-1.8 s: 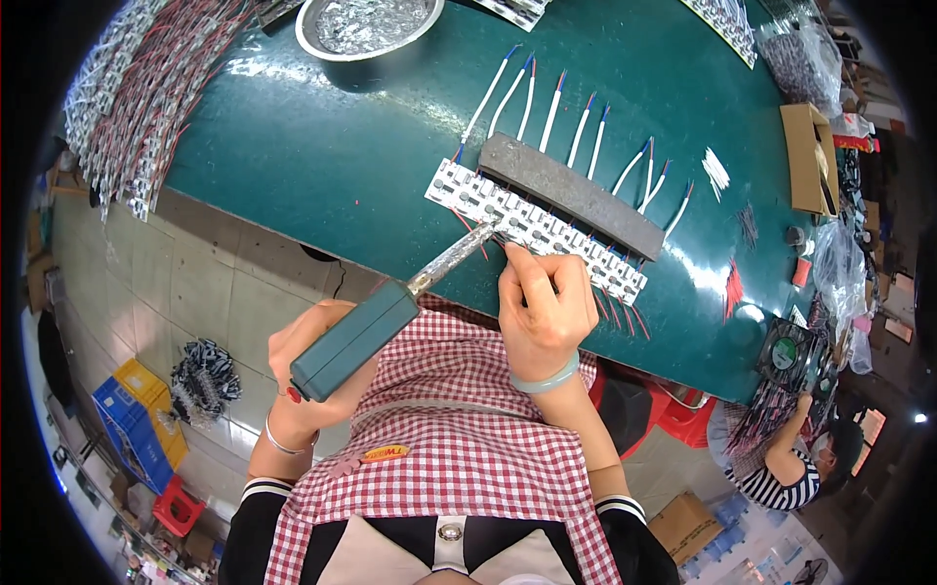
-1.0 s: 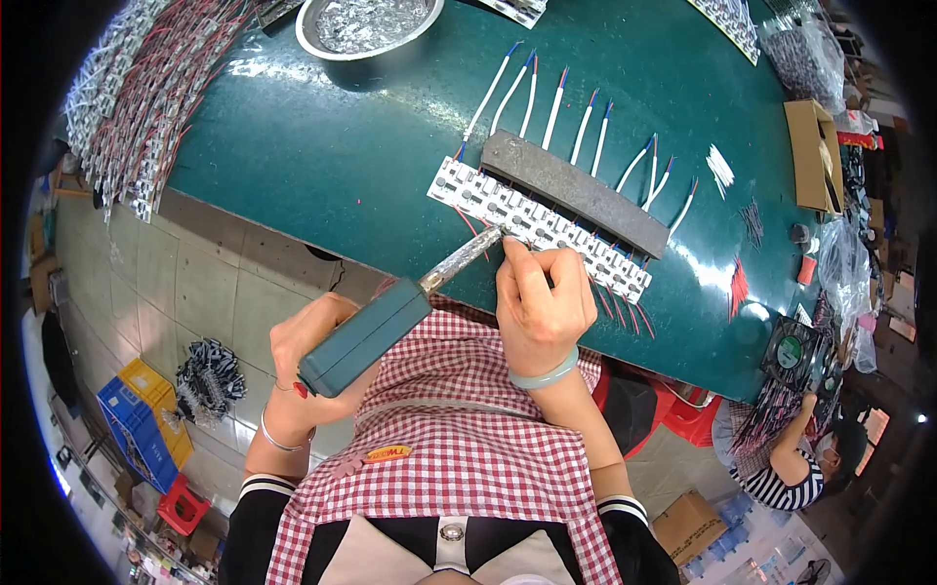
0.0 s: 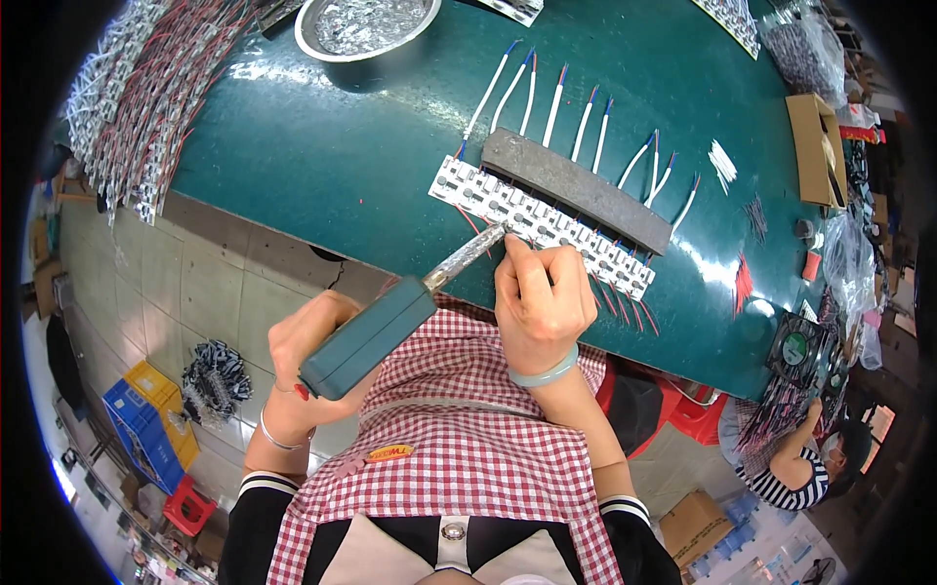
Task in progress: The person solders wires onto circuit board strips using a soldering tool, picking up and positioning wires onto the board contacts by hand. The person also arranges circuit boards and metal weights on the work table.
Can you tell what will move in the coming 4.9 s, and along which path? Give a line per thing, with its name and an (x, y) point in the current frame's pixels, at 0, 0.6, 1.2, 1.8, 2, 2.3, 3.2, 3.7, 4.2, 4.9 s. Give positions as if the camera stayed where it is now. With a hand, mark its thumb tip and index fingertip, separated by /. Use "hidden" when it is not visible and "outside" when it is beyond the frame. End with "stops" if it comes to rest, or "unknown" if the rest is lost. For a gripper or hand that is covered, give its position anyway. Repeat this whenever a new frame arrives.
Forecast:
green soldering gun: (394, 319) (355, 322) (361, 314) (377, 308) (367, 314) (367, 313) (356, 308) (365, 304) (204, 274) (210, 242)
bunch of thin black wires: (508, 234) (509, 240) (489, 223) (487, 224) (488, 224) (487, 224) (468, 212) (469, 210) hidden hidden
left hand: (370, 348)/(360, 329) (357, 347)/(350, 325) (351, 341)/(346, 318) (358, 341)/(350, 319) (355, 340)/(344, 322) (354, 343)/(344, 321) (346, 338)/(334, 314) (349, 339)/(337, 316) (255, 282)/(207, 253) (254, 273)/(232, 246)
right hand: (516, 255)/(510, 239) (525, 268)/(525, 250) (501, 247)/(499, 226) (498, 248)/(498, 226) (498, 248)/(498, 226) (499, 251)/(497, 228) (482, 232)/(476, 215) (480, 236)/(479, 215) (487, 228)/(484, 216) (743, 209)/(747, 203)

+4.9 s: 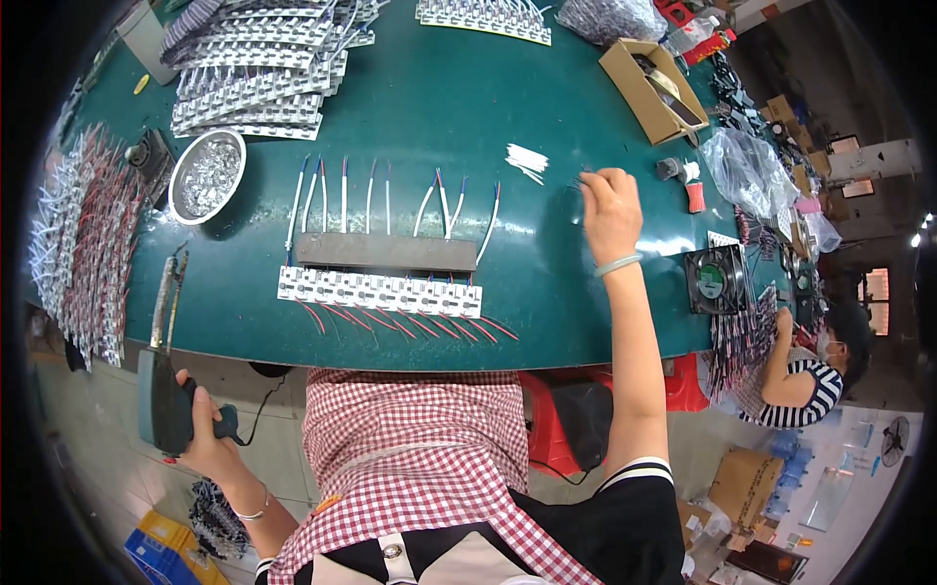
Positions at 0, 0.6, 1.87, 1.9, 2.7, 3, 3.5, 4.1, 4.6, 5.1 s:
green soldering gun: (161, 371) (198, 398) (329, 393) (336, 396) (409, 401) (420, 400) (427, 400) (395, 407) stops
left hand: (196, 389)/(177, 373) (238, 409)/(211, 388) (349, 417)/(333, 390) (353, 417)/(337, 392) (399, 432)/(394, 406) (407, 428)/(403, 403) (411, 426)/(402, 411) (394, 429)/(385, 408) stops
right hand: (584, 186)/(583, 179) (530, 169)/(528, 167) (565, 276)/(562, 269) (557, 281)/(557, 275) (502, 324)/(494, 311) (501, 329)/(494, 311) (501, 330)/(492, 312) (502, 328)/(496, 312) (486, 326)/(477, 308) (491, 321)/(478, 306)

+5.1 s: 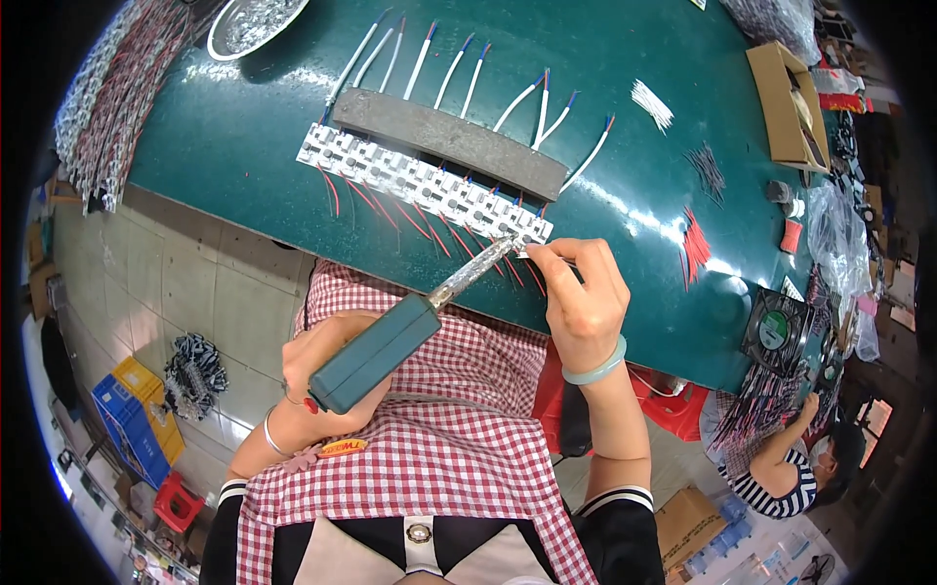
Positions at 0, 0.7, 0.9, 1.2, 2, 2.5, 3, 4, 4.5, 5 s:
green soldering gun: (401, 332) (412, 335) (398, 340) (409, 336) (382, 333) (374, 325) (376, 325) (394, 333) (387, 333) (359, 327)
bunch of short white wires: (526, 252) (526, 250) (526, 251) (526, 251) (530, 253) (510, 245) (507, 250) (507, 244) stops
left hand: (387, 356)/(383, 326) (391, 361)/(380, 340) (384, 360)/(380, 343) (388, 358)/(382, 339) (375, 353)/(368, 330) (365, 349)/(360, 326) (365, 349)/(360, 322) (377, 356)/(360, 338) (373, 357)/(358, 339) (358, 348)/(349, 322)
right hand: (545, 268)/(539, 246) (545, 268)/(540, 244) (550, 265)/(540, 243) (547, 267)/(540, 245) (552, 270)/(545, 251) (526, 259)/(523, 242) (533, 267)/(519, 243) (531, 257)/(520, 236) stops

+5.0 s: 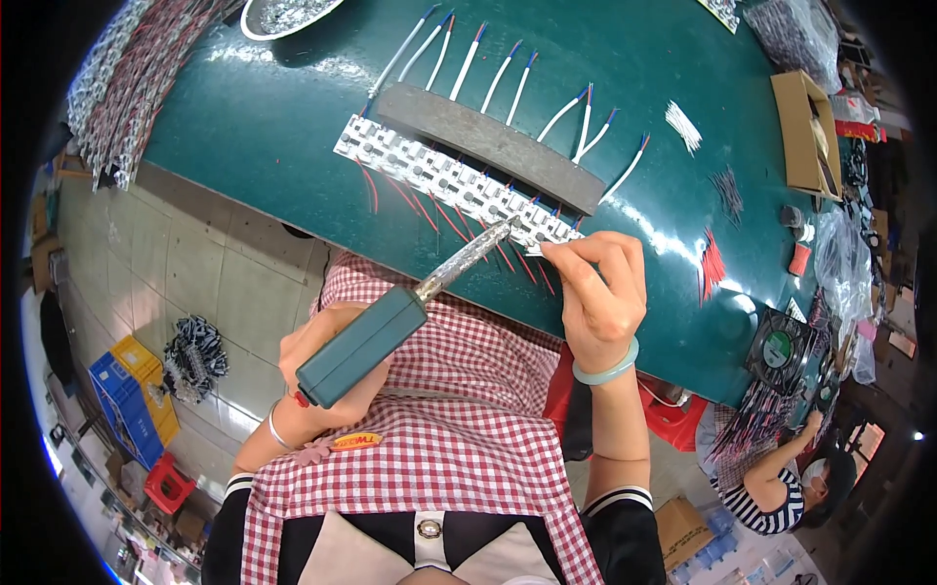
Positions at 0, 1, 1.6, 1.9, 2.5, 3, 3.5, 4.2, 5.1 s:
green soldering gun: (388, 325) (391, 319) (395, 320) (398, 321) (374, 326) (367, 318) (378, 316) (362, 326) (356, 309)
bunch of short white wires: (536, 250) (515, 242) (513, 240) (514, 241) (529, 250) (504, 228) (500, 224) (498, 223) (478, 215)
left hand: (385, 345)/(378, 319) (374, 343)/(370, 318) (377, 347)/(365, 324) (382, 349)/(364, 327) (367, 343)/(359, 319) (359, 335)/(350, 313) (363, 335)/(357, 313) (355, 339)/(347, 321) (346, 329)/(339, 304)
right hand: (557, 265)/(554, 247) (536, 249)/(533, 240) (535, 246)/(529, 239) (535, 247)/(529, 240) (553, 260)/(551, 251) (525, 238)/(520, 231) (523, 234)/(514, 225) (522, 234)/(515, 225) (498, 223)/(491, 215)

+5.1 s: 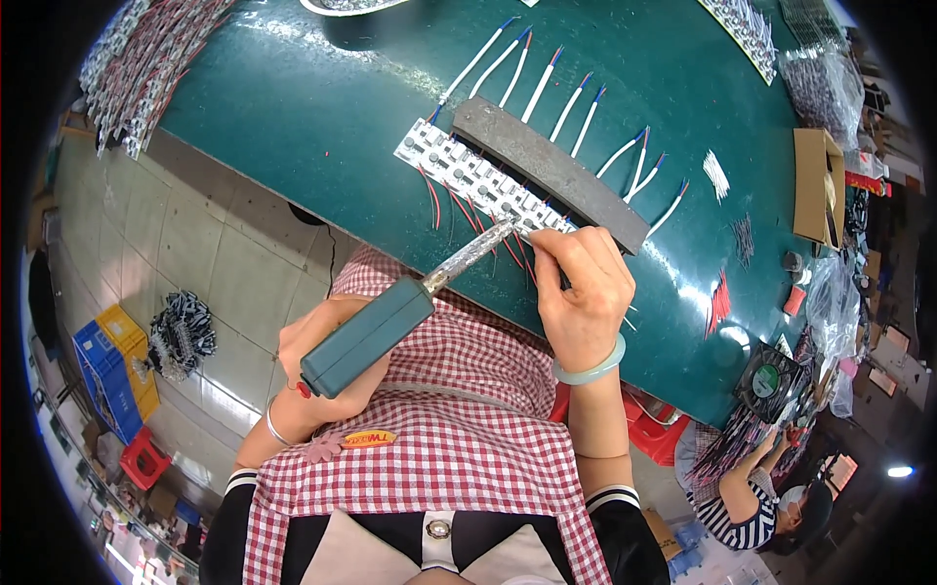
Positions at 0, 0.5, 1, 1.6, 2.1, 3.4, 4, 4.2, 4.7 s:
green soldering gun: (394, 317) (397, 318) (399, 321) (370, 309) (378, 309) (381, 315) (153, 121) (213, 143) (236, 188)
bunch of short white wires: (527, 237) (527, 235) (527, 233) (519, 227) (512, 222) (506, 217) hidden hidden hidden
left hand: (380, 337)/(378, 312) (383, 335)/(380, 313) (383, 340)/(379, 322) (370, 333)/(362, 308) (367, 331)/(362, 306) (367, 329)/(362, 312) (200, 167)/(178, 121) (253, 190)/(231, 143) (270, 235)/(245, 187)
right hand: (544, 246)/(542, 240) (545, 248)/(541, 238) (543, 248)/(540, 235) (600, 267)/(602, 257) (527, 233)/(527, 224) (517, 229)/(521, 219) (571, 230)/(577, 221) (702, 197)/(708, 194) (706, 173)/(709, 174)

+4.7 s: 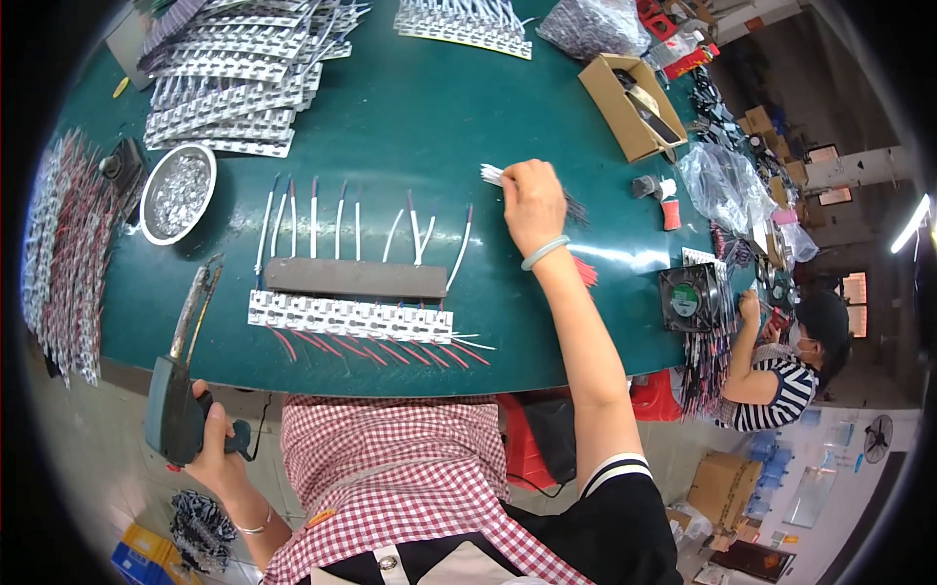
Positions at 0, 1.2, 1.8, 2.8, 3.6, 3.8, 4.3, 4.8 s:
green soldering gun: (176, 382) (235, 400) (235, 399) (230, 402) (282, 420) (286, 421) (290, 417) (273, 428)
bunch of short white wires: hidden (522, 182) (523, 197) (519, 218) (337, 319) stops
left hand: (212, 407)/(182, 379) (269, 437)/(237, 399) (268, 432)/(236, 396) (268, 438)/(238, 403) (293, 446)/(276, 430) (292, 446)/(278, 433) (293, 449)/(279, 436) (285, 448)/(269, 431)
right hand: (507, 178)/(509, 177) (526, 183)/(526, 179) (528, 199)/(530, 196) (515, 225)/(518, 220) (356, 319)/(342, 312) stops

